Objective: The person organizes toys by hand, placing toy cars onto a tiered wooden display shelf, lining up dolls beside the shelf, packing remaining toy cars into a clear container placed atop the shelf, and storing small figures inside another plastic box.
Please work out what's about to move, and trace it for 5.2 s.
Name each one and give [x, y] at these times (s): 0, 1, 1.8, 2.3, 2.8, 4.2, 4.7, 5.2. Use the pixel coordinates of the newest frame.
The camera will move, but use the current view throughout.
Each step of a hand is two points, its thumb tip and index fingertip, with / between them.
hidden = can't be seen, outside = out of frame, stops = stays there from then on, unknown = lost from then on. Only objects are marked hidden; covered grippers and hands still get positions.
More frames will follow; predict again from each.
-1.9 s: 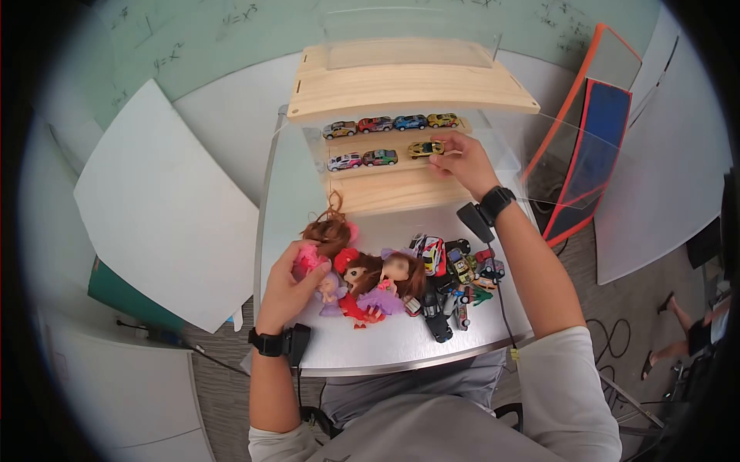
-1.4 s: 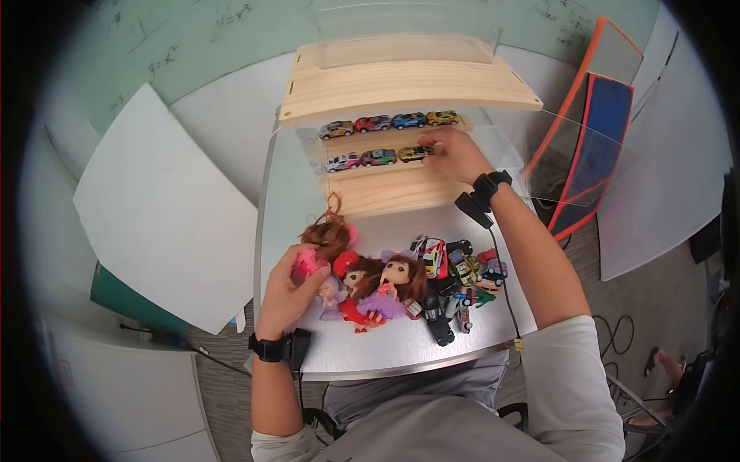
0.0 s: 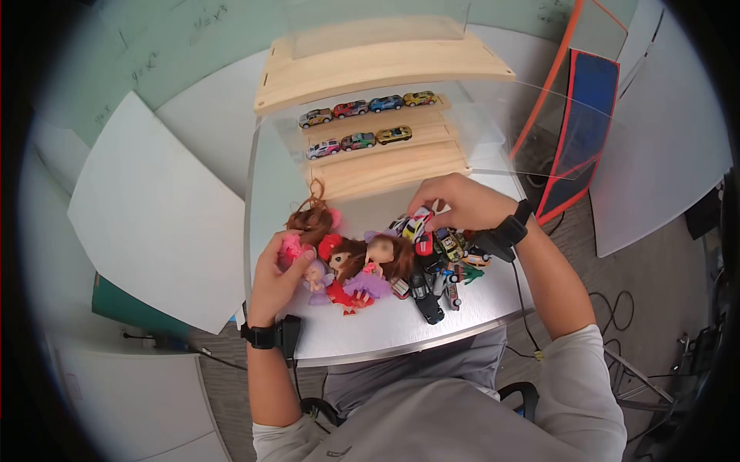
white, red and yellow toy car: [419, 223] [425, 128] stops
red toy sports car: [424, 244] [424, 244] [424, 244] [422, 221] hidden [346, 189] [346, 215] [338, 175]
left hand: [310, 252]/[303, 234] [312, 253]/[304, 234] [303, 257]/[303, 239] [312, 259]/[306, 248] stops
right hand: [431, 232]/[414, 214] [445, 130]/[433, 119] [441, 167]/[429, 148] [431, 220]/[418, 202] [374, 174]/[359, 175] [361, 180]/[347, 172] [348, 210]/[342, 204] [368, 185]/[359, 181]

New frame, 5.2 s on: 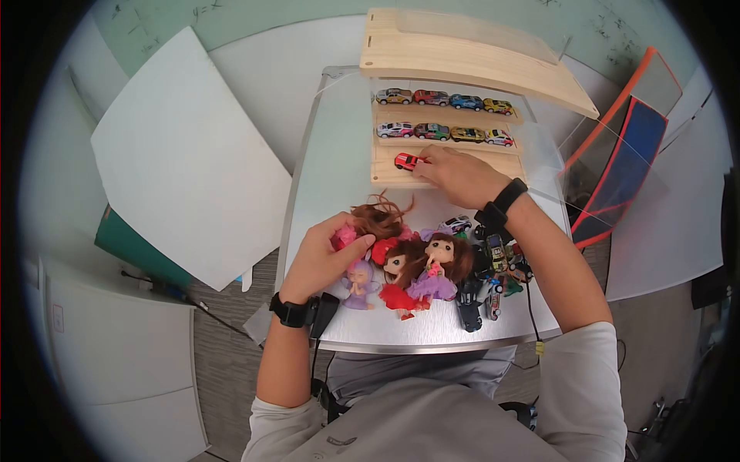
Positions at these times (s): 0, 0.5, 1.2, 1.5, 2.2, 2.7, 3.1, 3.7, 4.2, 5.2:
red toy sports car: [408, 162] [409, 165] [391, 166] stops
olive patterned toy car: [498, 252] [498, 252] [498, 252] [498, 252] [498, 252] [494, 247] [497, 219] [448, 158] [436, 163] [433, 165]
silver toy race car: hidden hidden hidden hidden hidden hidden [459, 191] [459, 191] [459, 191] [471, 205]
right hand: [435, 179]/[426, 173] [423, 172]/[427, 161] [404, 170]/[408, 161] [406, 170]/[410, 163] [425, 165]/[427, 156] [497, 271]/[489, 226] [505, 217]/[507, 204] [460, 156]/[464, 153] [448, 175]/[452, 158] [482, 219]/[477, 198]

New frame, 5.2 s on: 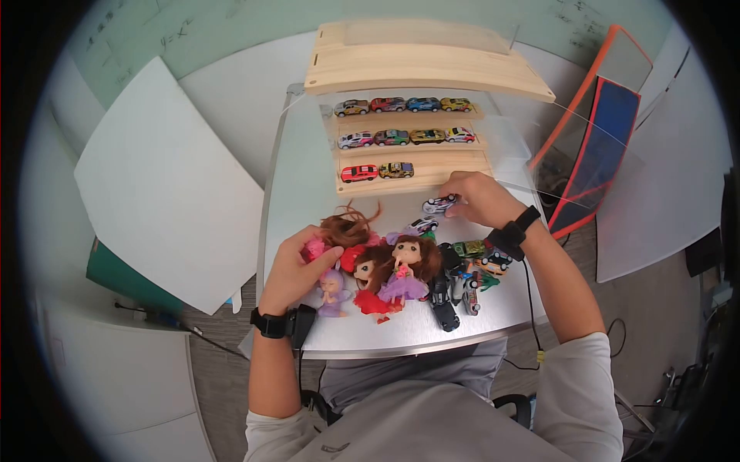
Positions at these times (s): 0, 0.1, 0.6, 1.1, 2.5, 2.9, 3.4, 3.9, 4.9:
silver toy race car: [439, 204] [441, 200] [439, 168] [430, 168] stops
white and black toy car: [424, 224] [424, 224] [424, 224] [424, 224] [473, 166] [464, 168] stops
doll in pink dress: [331, 238] [330, 238] [333, 235] [334, 237] [309, 232] [313, 234] [315, 231] [314, 232] [329, 246]
left hand: [340, 252]/[337, 241] [340, 252]/[335, 242] [338, 251]/[334, 244] [338, 249]/[335, 244] [314, 237]/[302, 222] [318, 246]/[308, 226] [321, 243]/[312, 225] [319, 245]/[310, 224] [404, 310]/[416, 250]
right hand: [450, 216]/[443, 197] [451, 212]/[447, 193] [447, 175]/[443, 161] [441, 175]/[433, 159] [489, 178]/[484, 163] [480, 170]/[472, 164] [477, 166]/[470, 160] [492, 173]/[483, 159] [493, 270]/[483, 238]

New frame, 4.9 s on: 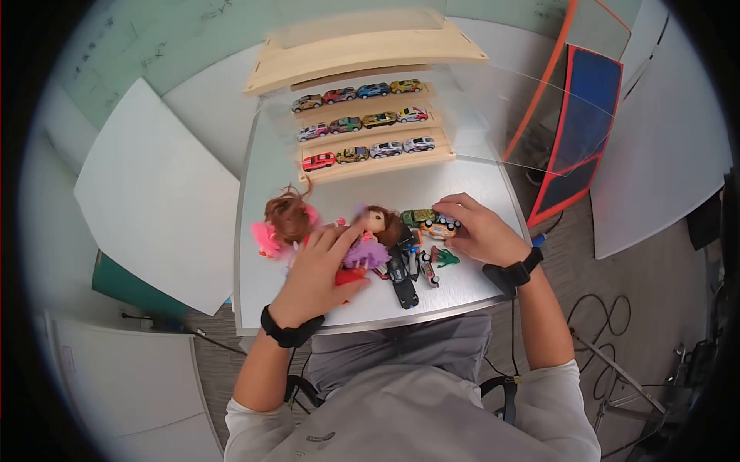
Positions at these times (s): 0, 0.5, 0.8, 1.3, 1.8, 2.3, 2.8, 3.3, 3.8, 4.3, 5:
doll in pink dress: [281, 226] [282, 229] [256, 215] [279, 134] [277, 131] [271, 134] [271, 134] [271, 134] [287, 130] [276, 128] [279, 141]
doll in red dress: [348, 275] [348, 275] [348, 275] [348, 275] [348, 275] [338, 273] [336, 267] [278, 203] [285, 201] stops
left hand: [359, 285]/[362, 225] [294, 244]/[282, 206] [252, 222]/[249, 209] [290, 149]/[283, 130] [288, 151]/[283, 128] [316, 277]/[321, 240] [317, 269]/[327, 236] [267, 201]/[274, 175] [293, 136]/[286, 130] [268, 140]/[274, 131] [265, 149]/[251, 126]
right hand: [453, 243]/[436, 210] [452, 227]/[440, 193] [468, 211]/[462, 188] [474, 206]/[468, 193] [475, 199]/[470, 188] [474, 202]/[468, 191] stops

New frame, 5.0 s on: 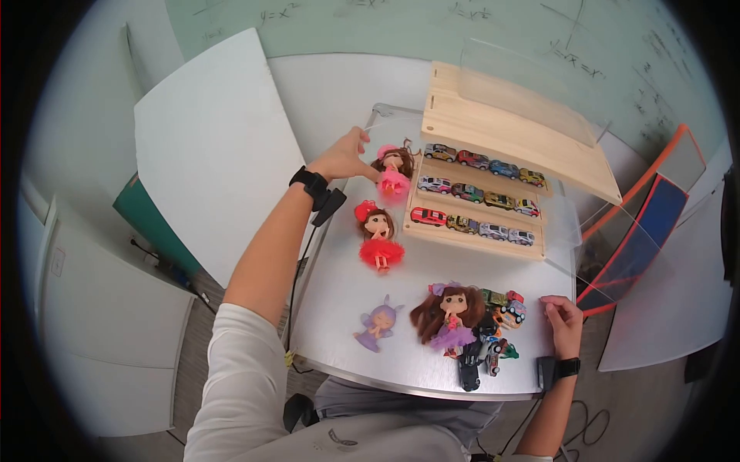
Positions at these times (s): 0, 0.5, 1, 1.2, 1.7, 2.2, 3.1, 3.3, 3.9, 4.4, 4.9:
doll in red dress: [378, 238] [378, 238] [381, 241] [363, 213] [371, 161] stops
doll in purple dress: [452, 320] [452, 320] [452, 320] [452, 320] [452, 320] [452, 320] [379, 218] [380, 215] [389, 209] stops
small lavender fairy figurine: [378, 325] [378, 325] [378, 325] [378, 325] [378, 325] [378, 325] [378, 325] [378, 325] [378, 325] [348, 223] [356, 203]
left hand: [377, 176]/[367, 142] [399, 184]/[411, 157] [382, 265]/[395, 249] [357, 244]/[363, 232] [366, 182]/[364, 173] [410, 263]/[428, 230] [376, 250]/[388, 225] [378, 245]/[380, 221] [381, 282]/[396, 252] [351, 250]/[362, 214] [356, 218]/[366, 195]

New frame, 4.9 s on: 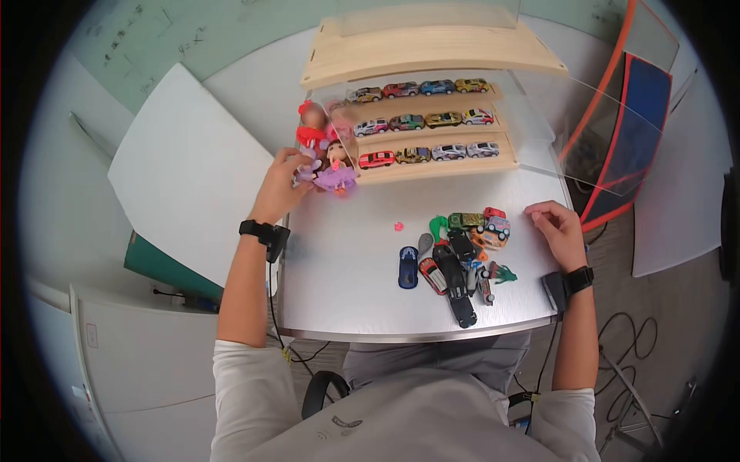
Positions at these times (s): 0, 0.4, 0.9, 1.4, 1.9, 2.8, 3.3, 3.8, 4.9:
pile of assorted toy cars and figures: [460, 259] [460, 259] [460, 259] [460, 259] [460, 259] [453, 262] [421, 271] [440, 275] [410, 265]
left hand: [310, 187]/[311, 163] [329, 198]/[332, 173] [334, 217]/[335, 212] [317, 209]/[314, 206] [349, 223]/[345, 211] [416, 301]/[448, 231] [406, 308]/[430, 243] [436, 325]/[468, 252] [358, 24]/[351, 3]
right hand: [535, 216]/[529, 213] [535, 215]/[529, 211] [533, 215]/[528, 212] [533, 215]/[527, 211] [533, 215]/[527, 211] [474, 279]/[484, 219] [417, 293]/[419, 218] [514, 269]/[519, 221] [510, 279]/[512, 263]

